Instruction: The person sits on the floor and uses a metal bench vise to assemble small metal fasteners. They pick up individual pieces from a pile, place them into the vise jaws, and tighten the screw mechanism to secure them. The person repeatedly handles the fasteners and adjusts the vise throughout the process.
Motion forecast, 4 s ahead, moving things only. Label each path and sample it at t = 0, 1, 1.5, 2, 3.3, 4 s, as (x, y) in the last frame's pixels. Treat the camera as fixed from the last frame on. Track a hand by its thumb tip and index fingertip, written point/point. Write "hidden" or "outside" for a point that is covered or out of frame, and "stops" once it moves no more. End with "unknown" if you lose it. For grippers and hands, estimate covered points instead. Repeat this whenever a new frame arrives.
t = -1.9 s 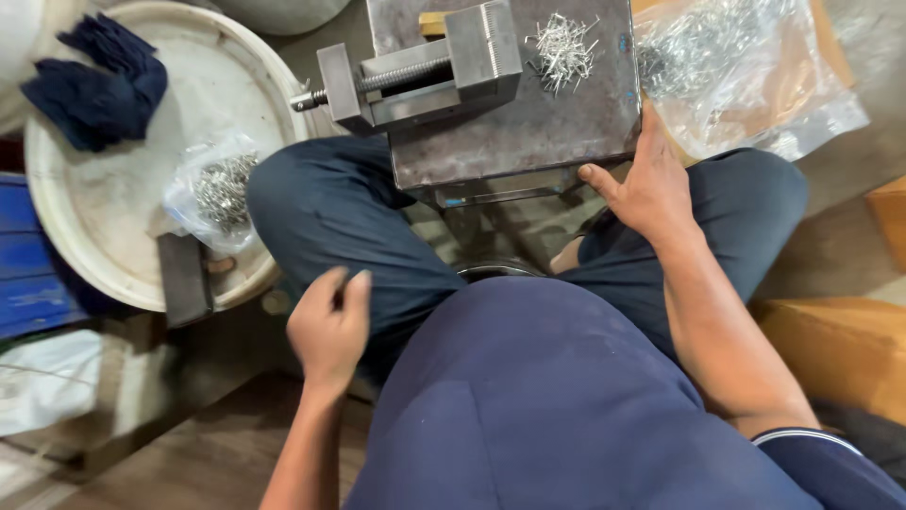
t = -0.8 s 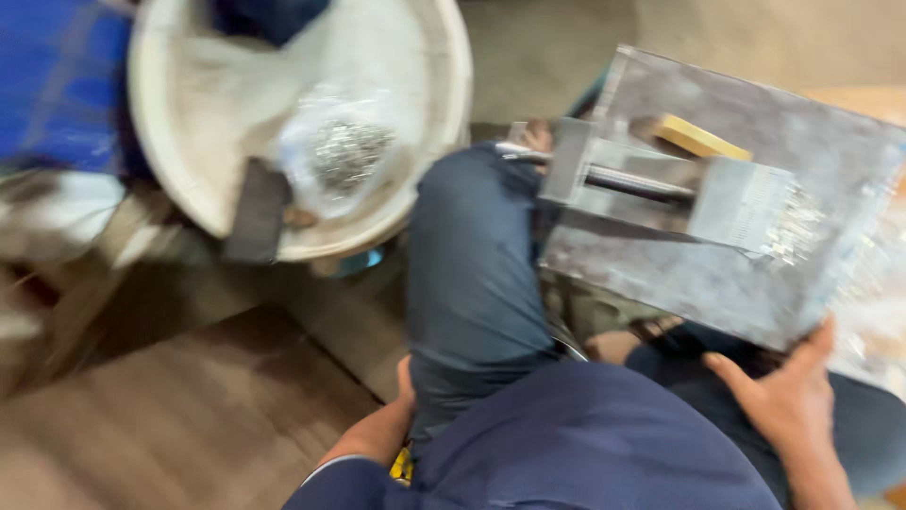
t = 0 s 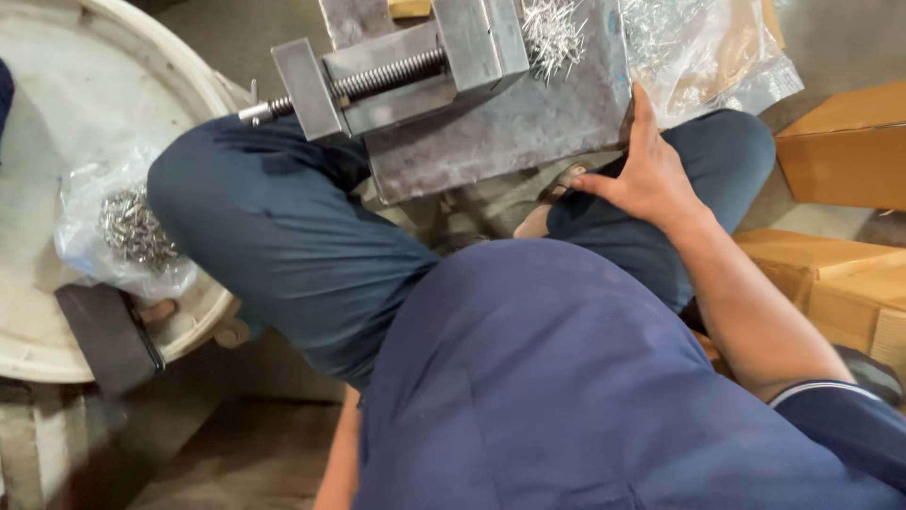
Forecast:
steel bench vise: (403, 71) (404, 92) (416, 104) (420, 90) (406, 87) (406, 56)
bunch of small metal pins: (494, 35) (501, 51) (511, 66) (518, 62) (500, 63) (503, 22)
left hand: (384, 321)/(385, 323) (480, 125)/outside (476, 123)/(467, 11) (240, 115)/(216, 123) (251, 46)/(257, 92) (247, 13)/(252, 62)
right hand: (577, 184)/(645, 84) (548, 129)/outside (522, 122)/outside (539, 135)/(556, 4) (511, 144)/(522, 71) (523, 91)/(525, 47)

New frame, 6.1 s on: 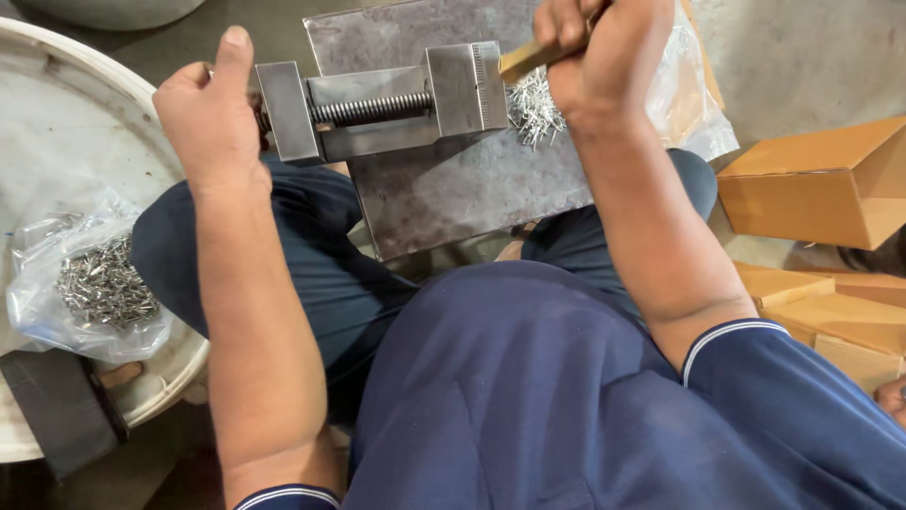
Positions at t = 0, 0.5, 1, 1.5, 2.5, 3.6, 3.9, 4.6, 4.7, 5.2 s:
brass bar: hidden (499, 44) (499, 28) (495, 36) hidden hidden hidden (545, 210) (545, 212) hidden
left hand: (236, 30)/(236, 95) (389, 96)/(290, 11) (447, 146)/(443, 61) (446, 143)/(443, 65) (449, 144)/(441, 63) (453, 147)/(450, 67) (487, 160)/(449, 55) (227, 74)/(230, 116) (227, 74)/(221, 120) (234, 80)/(215, 121)

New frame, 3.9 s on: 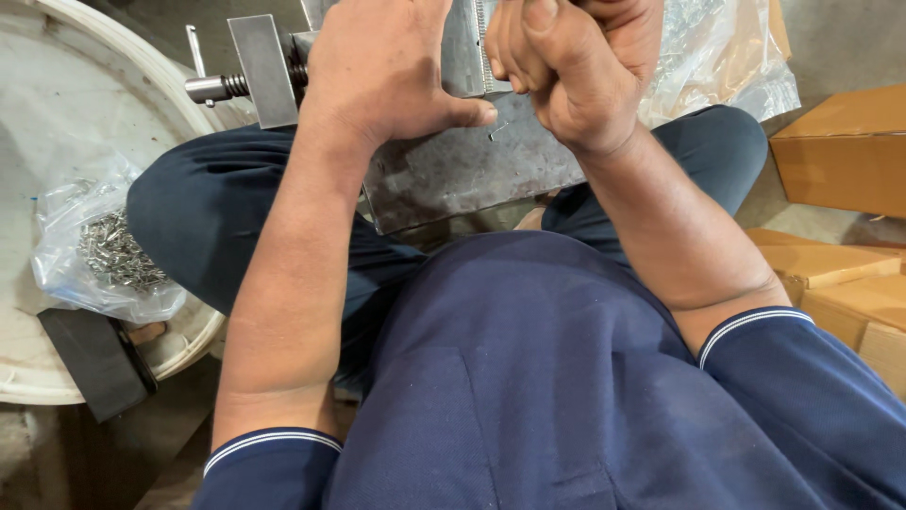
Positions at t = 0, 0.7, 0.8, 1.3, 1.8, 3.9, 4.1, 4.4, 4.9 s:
steel bench vise: (368, 60) (369, 65) (371, 64) (377, 65) (377, 67) (391, 70) (388, 66) (369, 67) (347, 63)
brass bar: hidden (552, 176) (552, 177) hidden hidden (414, 4) (426, 1) stops
left hand: (487, 118)/outside (204, 28)/(212, 76) (204, 28)/(204, 80) (213, 35)/(198, 81) (215, 39)/(201, 81) (211, 14)/(212, 52) (210, 14)/(225, 53) (185, 2)/(213, 49) (189, 1)/(228, 37)
right hand: (554, 3)/(548, 67) (545, 115)/(536, 114) (547, 116)/(536, 115) (590, 42)/(561, 50) (558, 20)/(552, 79) outside unknown

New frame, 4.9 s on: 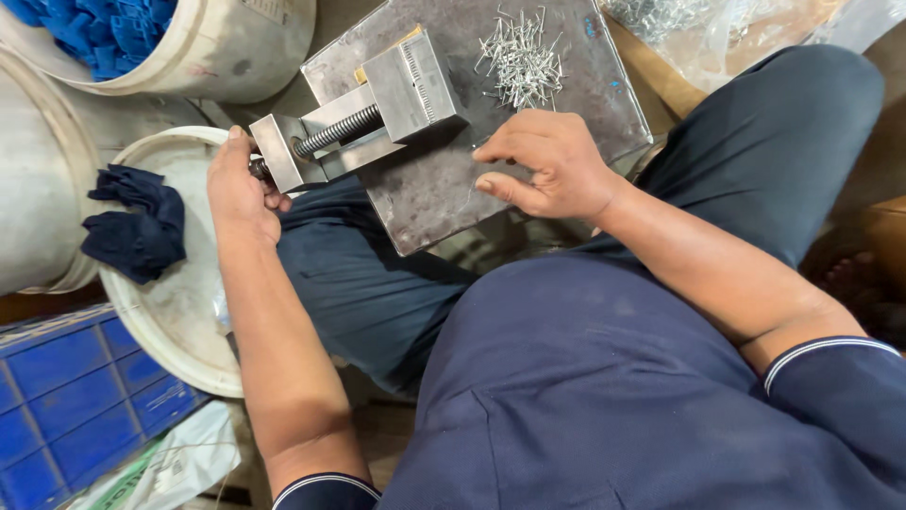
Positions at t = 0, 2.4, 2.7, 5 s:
steel bench vise: (357, 122) (384, 119) (373, 124) (383, 118)
brass bar: (382, 58) hidden outside (442, 55)
left hand: (236, 117)/(266, 132) (269, 109)/(283, 155) (255, 103)/(271, 163) (273, 109)/(276, 159)

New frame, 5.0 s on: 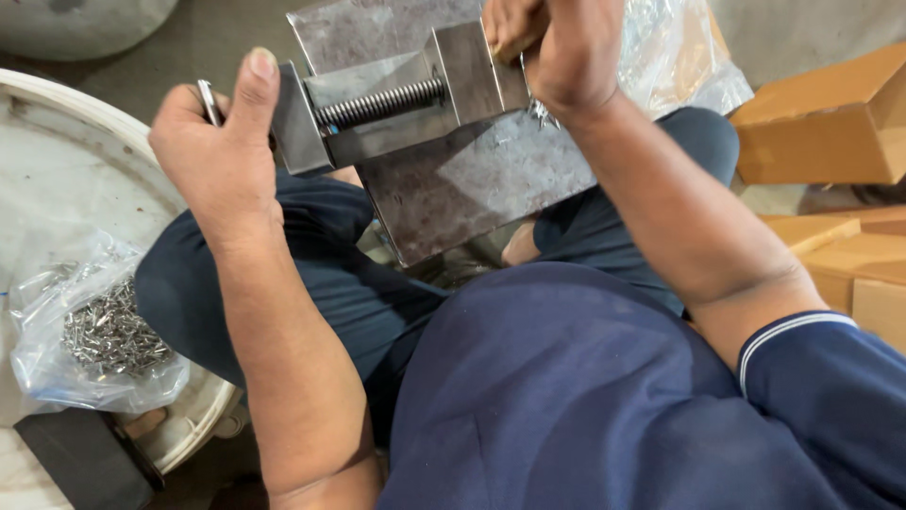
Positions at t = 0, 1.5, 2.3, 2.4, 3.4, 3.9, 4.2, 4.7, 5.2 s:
brass bar: (515, 42) (395, 33) stops
left hand: (257, 56)/(233, 126) (203, 62)/(224, 59) (220, 88)/(187, 67) (250, 110)/(161, 74) (233, 46)/(209, 52) (327, 221)/(307, 214) (405, 215)/(387, 209) (424, 194)/(443, 180) (413, 111)/(526, 114)
right hand: outside/(524, 21) (440, 125)/outside (446, 125)/outside (444, 125)/outside (429, 140)/outside unknown

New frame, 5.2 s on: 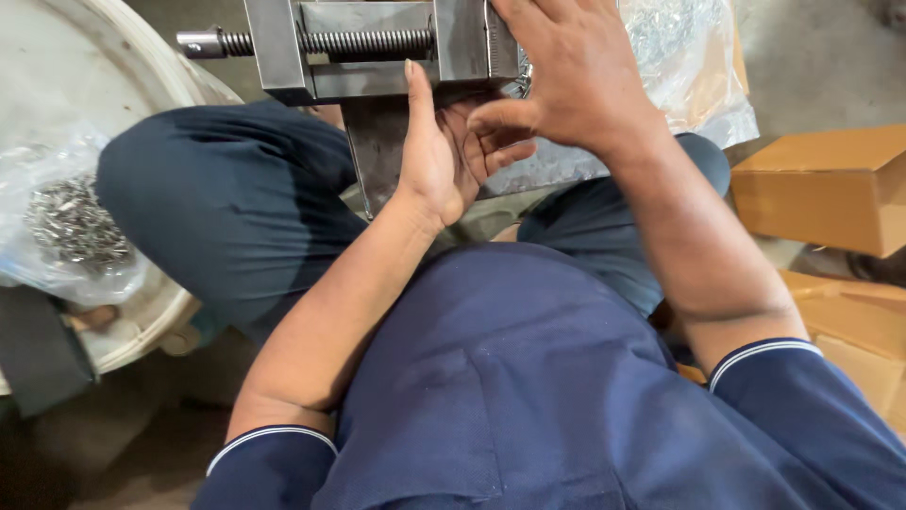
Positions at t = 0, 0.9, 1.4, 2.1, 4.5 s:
steel bench vise: (379, 42) (358, 32) stops
bunch of small metal pins: hidden (300, 179) (26, 240) hidden hidden
left hand: (402, 66)/(514, 95) (258, 141)/(332, 145) outside outside unknown
right hand: (484, 124)/(501, 4) (578, 111)/(569, 105) (554, 108)/(556, 97) (529, 157)/(531, 152) (515, 112)/(513, 101)

